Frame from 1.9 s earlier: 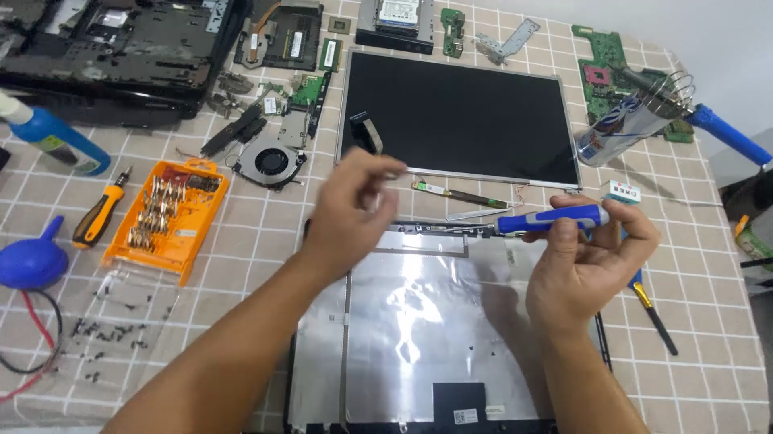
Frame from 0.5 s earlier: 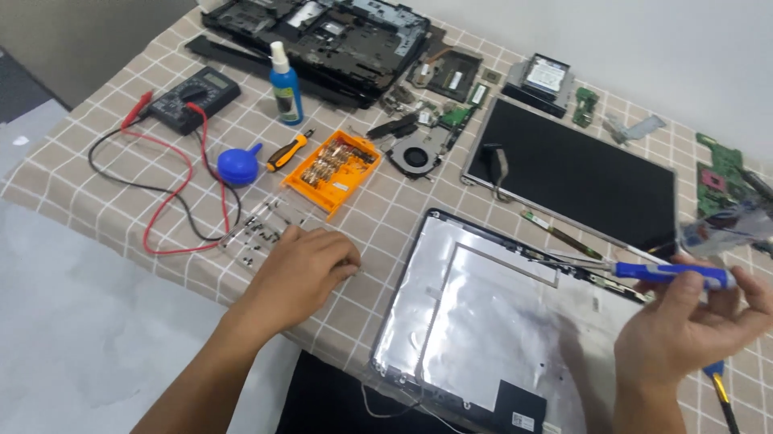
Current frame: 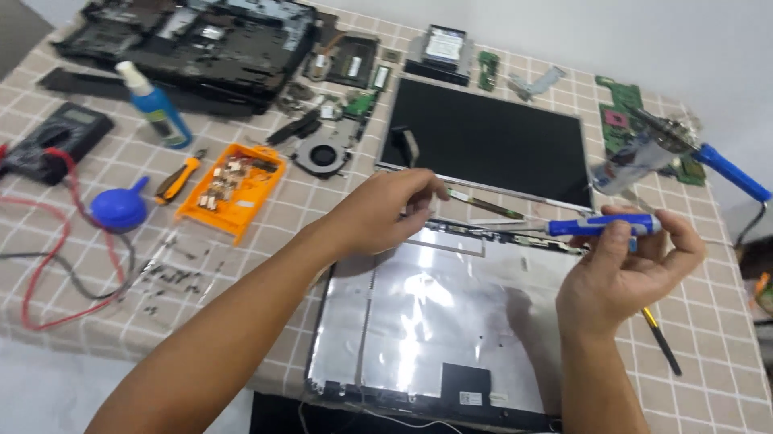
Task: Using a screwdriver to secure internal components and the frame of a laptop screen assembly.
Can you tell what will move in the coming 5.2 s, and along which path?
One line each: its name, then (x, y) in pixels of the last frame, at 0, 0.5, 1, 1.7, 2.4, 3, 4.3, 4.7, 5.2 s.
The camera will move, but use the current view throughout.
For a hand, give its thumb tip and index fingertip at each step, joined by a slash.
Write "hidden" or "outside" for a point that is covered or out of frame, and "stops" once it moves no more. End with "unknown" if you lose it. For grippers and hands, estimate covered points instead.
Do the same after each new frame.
blue and grey screwdriver: (580, 227) (631, 227) (567, 200) (557, 213) stops
left hand: (426, 209)/(443, 203) (463, 217)/(469, 212) (459, 224)/(470, 204) (460, 211)/(466, 209) (442, 223)/(468, 215) (438, 219)/(469, 214) (445, 213)/(467, 217) (456, 216)/(469, 213) (440, 210)/(467, 209)
right hand: (624, 220)/(662, 223) (689, 216)/(730, 208) (596, 179)/(622, 164) (583, 193)/(607, 181) stops

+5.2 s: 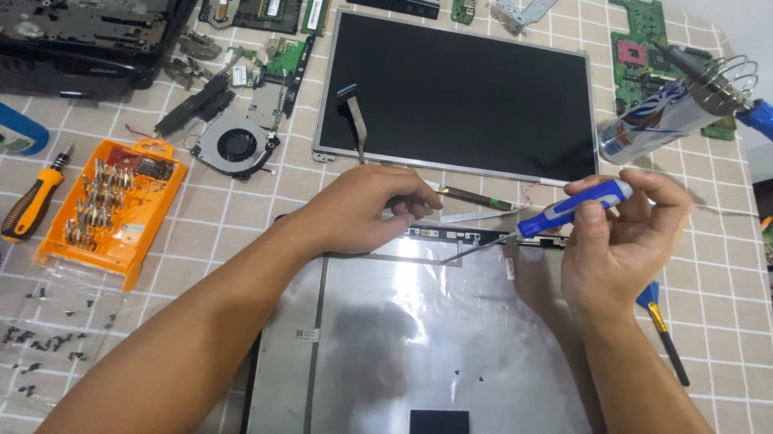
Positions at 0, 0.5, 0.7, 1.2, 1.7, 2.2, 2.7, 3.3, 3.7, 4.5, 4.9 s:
blue and grey screwdriver: (550, 218) (543, 216) (521, 226) (510, 230) (505, 234) (465, 223) (424, 203) (425, 214) (415, 215) stops
left hand: (401, 216)/(437, 212) (392, 216)/(438, 212) (390, 223)/(437, 215) (391, 224)/(437, 214) (394, 225)/(438, 214) (398, 234)/(436, 216) (394, 234)/(428, 220) (395, 226)/(412, 232) (395, 226)/(416, 231) (400, 224)/(418, 238) (398, 219)/(411, 233)
right hand: (591, 194)/(629, 179) (589, 202)/(638, 196) (560, 233)/(622, 217) (540, 238)/(611, 225) (531, 248)/(601, 224) (498, 240)/(528, 209) (444, 197)/(456, 162) (437, 198)/(466, 182) (421, 194)/(456, 190) (420, 189)/(469, 193) (427, 197)/(466, 190)

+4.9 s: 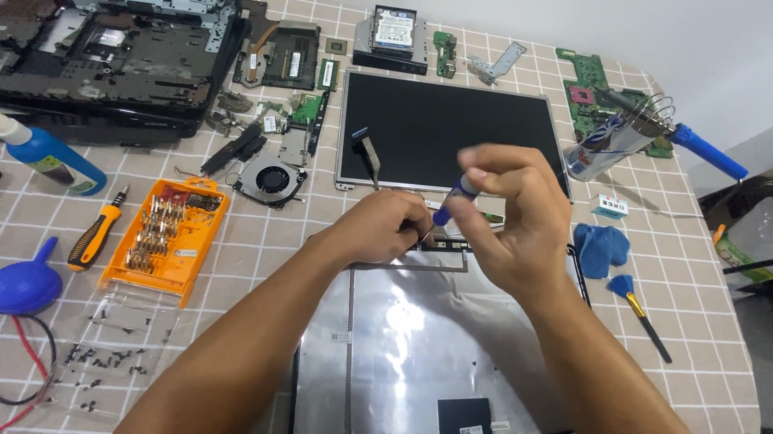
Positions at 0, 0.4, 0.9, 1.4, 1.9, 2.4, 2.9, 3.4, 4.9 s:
right hand: (452, 198)/(480, 190) (462, 190)/(474, 184) (450, 190)/(481, 186) (473, 175)/(501, 193) (473, 177)/(490, 182) (466, 179)/(493, 190) (467, 185)/(478, 179) (452, 183)/(480, 184) (452, 188)/(469, 181)

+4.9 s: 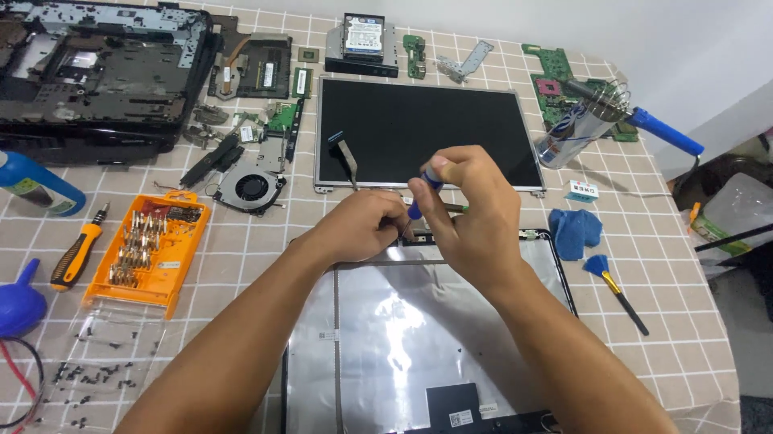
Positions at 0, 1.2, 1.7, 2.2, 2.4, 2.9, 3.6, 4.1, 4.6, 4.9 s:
blue and grey screwdriver: (418, 205) (519, 221) (526, 225) (500, 268) (502, 266) (514, 218) (499, 206) (498, 207) (500, 211) (508, 208)
tiny black screw: hidden (482, 352) (482, 352) (481, 351) (482, 349) (441, 278) (417, 238) hidden hidden hidden
left hand: (394, 228)/(412, 231) (392, 223)/(421, 214) (404, 233)/(424, 224) (403, 229)/(423, 226) (407, 229)/(424, 225) (425, 249)/(428, 231) (423, 248)/(425, 232) (421, 242)/(422, 232) (417, 240)/(420, 232) (421, 245)/(420, 237)
right hand: (417, 180)/(433, 172) (537, 195)/(543, 171) (542, 196)/(545, 170) (506, 247)/(502, 217) (510, 243)/(504, 212) (541, 197)/(554, 178) (532, 195)/(552, 175) (531, 195)/(552, 175) (528, 208)/(560, 186) (539, 201)/(566, 186)

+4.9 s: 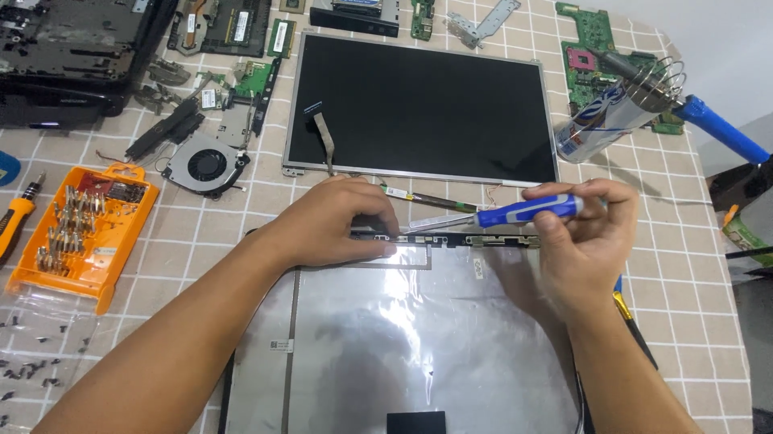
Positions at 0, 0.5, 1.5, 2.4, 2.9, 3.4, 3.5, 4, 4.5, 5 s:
blue and grey screwdriver: (505, 215) (531, 218) (529, 224) (480, 211) (493, 217) (484, 209) (486, 217) (488, 206) (497, 221) (492, 211)
left hand: (395, 251)/(396, 240) (394, 248)/(404, 241) (392, 242)/(403, 242) (387, 241)/(400, 244) (391, 240)/(417, 246) stops
right hand: (543, 210)/(580, 194) (566, 212)/(616, 196) (559, 227)/(613, 203) (494, 213)/(510, 175) (509, 209)/(550, 192) (521, 204)/(532, 187) (500, 205)/(533, 193) (532, 206)/(537, 177) (505, 209)/(551, 206) (525, 199)/(537, 179)

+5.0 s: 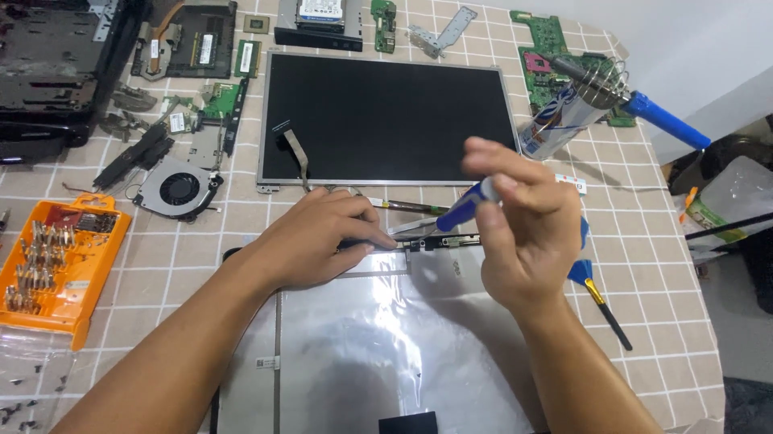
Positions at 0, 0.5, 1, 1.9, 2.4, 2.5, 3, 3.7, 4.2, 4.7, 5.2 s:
blue and grey screwdriver: (457, 213) (460, 218) (457, 206) (456, 207) (466, 216) (459, 209) (456, 209) (457, 212) (540, 318) (525, 368) (536, 278)
tiny black screw: hidden hidden hidden hidden hidden hidden hidden hidden (417, 375) (418, 376) (416, 294)
left hand: (371, 250)/(395, 250) (370, 251)/(395, 249) (370, 246)/(394, 249) (367, 245)/(392, 250) (368, 247)/(393, 251) (370, 246)/(393, 250) (370, 249)/(394, 248) (371, 252)/(389, 243) (366, 249)/(391, 248) (372, 257)/(392, 248) (392, 308)/(410, 272)
right hand: (486, 200)/(493, 181) (463, 221)/(505, 199) (496, 195)/(494, 179) (488, 201)/(497, 179) (475, 190)/(513, 193) (478, 215)/(500, 189) (473, 193)/(488, 180) (447, 210)/(484, 179) (562, 313)/(603, 276) (556, 363)/(588, 334) (578, 269)/(617, 239)

